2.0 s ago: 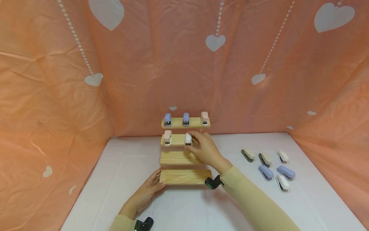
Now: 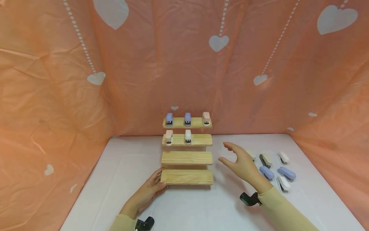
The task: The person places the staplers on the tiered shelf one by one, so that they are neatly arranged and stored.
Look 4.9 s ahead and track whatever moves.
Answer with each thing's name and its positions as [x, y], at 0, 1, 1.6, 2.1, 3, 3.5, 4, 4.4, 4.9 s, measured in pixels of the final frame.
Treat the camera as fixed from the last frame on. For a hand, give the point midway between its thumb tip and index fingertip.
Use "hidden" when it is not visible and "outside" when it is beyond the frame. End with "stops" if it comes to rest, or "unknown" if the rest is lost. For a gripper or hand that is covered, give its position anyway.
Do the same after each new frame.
white mini stapler: [283, 184] [283, 184] [283, 183] [283, 183] [282, 184] [278, 175] [258, 162] [242, 153] [222, 140]
right hand: [219, 151] [264, 173] [277, 178] [278, 181] [278, 181] [276, 173] [255, 161] [239, 153] [219, 140]

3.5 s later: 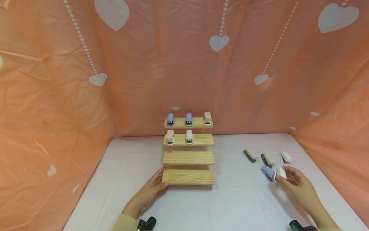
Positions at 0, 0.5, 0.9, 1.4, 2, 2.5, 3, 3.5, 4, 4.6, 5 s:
white mini stapler: [280, 175] [259, 162] [243, 153] [224, 140] [208, 136] stops
right hand: [277, 172] [256, 160] [240, 153] [220, 140] [203, 135] [201, 136] [202, 137] [203, 137] [204, 137] [213, 140] [231, 151]

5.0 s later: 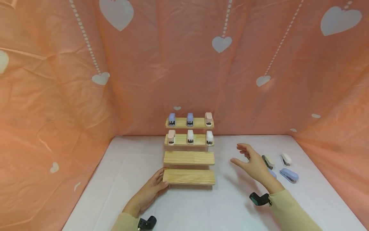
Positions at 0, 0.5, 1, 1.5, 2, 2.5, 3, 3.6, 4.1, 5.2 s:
lavender-blue mini stapler: [273, 175] [273, 175] [269, 174] [269, 173] [269, 173] [268, 173] [268, 174] [263, 174] [243, 165] [206, 158]
right hand: [232, 152] [254, 163] [263, 169] [264, 170] [265, 172] [265, 172] [265, 173] [259, 171] [240, 163] [202, 157]

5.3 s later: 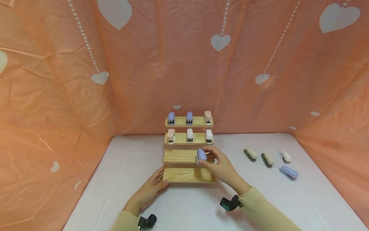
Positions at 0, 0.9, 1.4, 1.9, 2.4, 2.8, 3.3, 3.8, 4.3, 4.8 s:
lavender-blue mini stapler: [201, 157] [178, 153] [177, 155] [175, 154] [172, 154] stops
right hand: [198, 155] [173, 153] [173, 155] [169, 154] [168, 154] [167, 154] [171, 156] [189, 159] [210, 156] [231, 151]

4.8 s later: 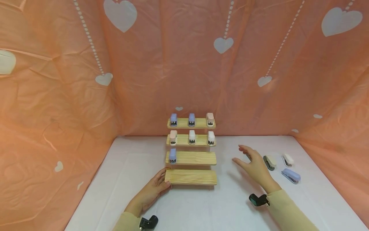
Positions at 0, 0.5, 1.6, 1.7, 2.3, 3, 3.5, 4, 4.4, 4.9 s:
cream and olive mini stapler: [253, 156] [253, 156] [252, 156] [252, 156] [250, 156] [250, 156] [249, 158] [239, 158] [230, 158] [219, 159]
right hand: [233, 153] [245, 150] [246, 154] [246, 154] [247, 155] [248, 155] [247, 156] [238, 156] [227, 157] [215, 158]

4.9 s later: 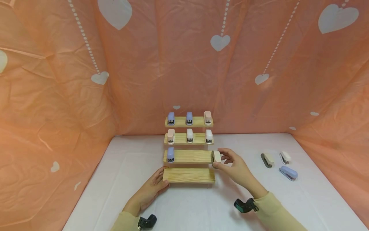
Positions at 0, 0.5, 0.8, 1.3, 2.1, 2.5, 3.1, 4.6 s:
cream and olive mini stapler: [216, 157] [203, 156] [196, 154] [190, 152] stops
right hand: [213, 157] [200, 156] [192, 155] [186, 153] [188, 155] [189, 157] [209, 159] [257, 150]

